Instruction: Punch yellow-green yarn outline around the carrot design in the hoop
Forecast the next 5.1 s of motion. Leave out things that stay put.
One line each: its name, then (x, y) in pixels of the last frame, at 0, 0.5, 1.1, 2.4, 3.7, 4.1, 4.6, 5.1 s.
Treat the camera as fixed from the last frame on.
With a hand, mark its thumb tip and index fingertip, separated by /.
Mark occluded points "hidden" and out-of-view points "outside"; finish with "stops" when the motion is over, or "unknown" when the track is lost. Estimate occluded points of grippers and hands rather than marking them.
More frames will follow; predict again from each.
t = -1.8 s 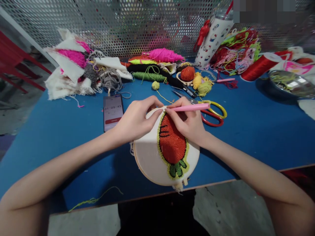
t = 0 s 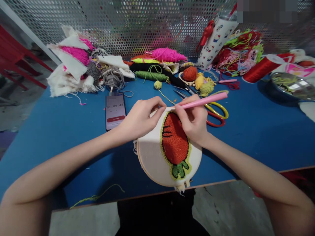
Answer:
pink punch needle: (203, 101) (187, 113) (206, 100) (202, 100) (199, 104) (204, 100) (203, 103) (190, 111)
left hand: (165, 109)/(167, 112) (164, 110)/(167, 112) (164, 110)/(166, 112) (160, 105)/(165, 105) (160, 107)/(165, 105) (160, 107)/(164, 100) stops
right hand: (178, 106)/(179, 109) (167, 114)/(169, 115) (186, 103)/(187, 107) (182, 104)/(182, 107) (177, 110)/(175, 112) (184, 104)/(184, 108) (181, 108)/(179, 112) (169, 115)/(169, 117)

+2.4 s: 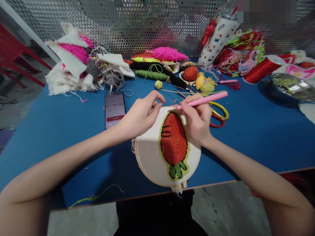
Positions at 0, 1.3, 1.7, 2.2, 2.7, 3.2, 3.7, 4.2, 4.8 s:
pink punch needle: (203, 100) (199, 104) (204, 100) (203, 104) (190, 111) (203, 100) (183, 117) (202, 102) (184, 118)
left hand: (160, 105)/(165, 105) (160, 107)/(165, 104) (160, 107)/(165, 100) (160, 108)/(165, 99) (159, 108)/(164, 100) (160, 108)/(165, 102) stops
right hand: (182, 104)/(182, 107) (177, 110)/(176, 112) (185, 104)/(184, 108) (181, 108)/(179, 112) (169, 115)/(169, 117) (184, 105)/(183, 110) (164, 118)/(166, 120) (183, 107)/(182, 112) (163, 121)/(165, 125)

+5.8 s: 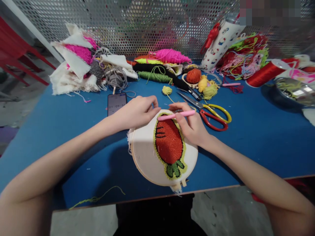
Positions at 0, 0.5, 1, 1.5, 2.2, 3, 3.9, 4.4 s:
embroidery hoop with carrot design: (164, 148) (163, 151) (163, 153) (163, 154) (164, 146) (160, 139) (164, 134) (164, 135)
pink punch needle: (177, 115) (175, 121) (175, 122) (175, 123) (178, 116) (193, 113) (199, 107) (210, 108)
left hand: (159, 110)/(156, 113) (163, 113)/(154, 116) (163, 109)/(151, 116) (163, 113)/(153, 119) (158, 111)/(144, 118) (164, 105)/(169, 105) (164, 105)/(167, 99) (165, 111)/(164, 102)
right hand: (175, 114)/(170, 108) (171, 123)/(166, 112) (171, 124)/(166, 113) (170, 125)/(165, 114) (174, 117)/(169, 110) (174, 112)/(171, 105) (177, 108)/(176, 105) (192, 104)/(189, 110)

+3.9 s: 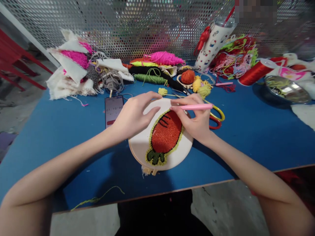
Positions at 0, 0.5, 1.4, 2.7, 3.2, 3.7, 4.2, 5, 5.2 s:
pink punch needle: (192, 108) (202, 109) (203, 106) (201, 101) (200, 100) (182, 113) (199, 100) (181, 117) (183, 114)
left hand: (159, 107)/(162, 101) (160, 113)/(160, 104) stops
right hand: (172, 109)/(171, 107) (185, 106)/(183, 111) (187, 104)/(186, 110) (187, 103)/(185, 107) (185, 102)/(184, 106) (167, 115)/(166, 114) (185, 100)/(183, 108) (165, 116)/(164, 116) (167, 114)/(166, 115)

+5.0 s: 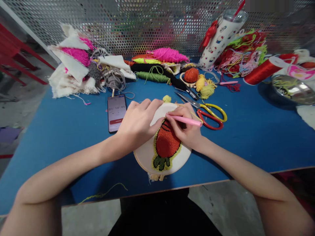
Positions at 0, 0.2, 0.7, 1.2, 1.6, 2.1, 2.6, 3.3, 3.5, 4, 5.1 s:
pink punch needle: (184, 120) (186, 116) (201, 107) (197, 111) (180, 120) (201, 106) (196, 113) (202, 110) (200, 110) (181, 123) (195, 117)
right hand: (168, 118)/(167, 118) (170, 117)/(169, 117) (186, 106)/(184, 113) (175, 113)/(176, 115) (166, 120)/(165, 120) (184, 107)/(184, 114) (173, 116)/(173, 119) (185, 110)/(183, 115) (183, 111)/(181, 116) (165, 122)/(164, 123) (172, 117)/(173, 120)

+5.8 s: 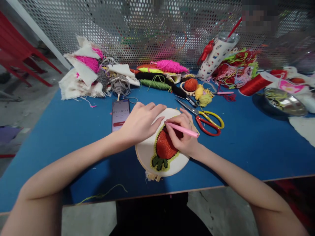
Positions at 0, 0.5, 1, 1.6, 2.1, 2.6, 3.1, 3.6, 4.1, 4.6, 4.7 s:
embroidery hoop with carrot design: (163, 142) (165, 139) (165, 141) (165, 141) (165, 145) (167, 149) stops
pink punch needle: (182, 129) (182, 122) (179, 122) (180, 121) (176, 124) (176, 131) (175, 133) stops
small yellow-green yarn ball: hidden hidden hidden (177, 110) (175, 110) (175, 110) (175, 110) (175, 110) (169, 114) (143, 112) (144, 113)
left hand: (163, 117)/(164, 110) (160, 117)/(162, 105) (158, 122)/(158, 110) (159, 122)/(161, 109) (158, 125)/(157, 114) (159, 121)/(162, 109) (163, 125)/(166, 123) (160, 113)/(158, 114) (150, 112)/(148, 111) (137, 76)/(141, 93) (139, 76)/(145, 94)
right hand: (167, 127)/(164, 126) (168, 123)/(168, 121) (169, 126)/(171, 105) (187, 107)/(181, 103) (184, 111)/(185, 106) (172, 119)/(168, 119) (169, 127)/(163, 126) (171, 126)/(165, 125) (172, 122)/(168, 122) stops

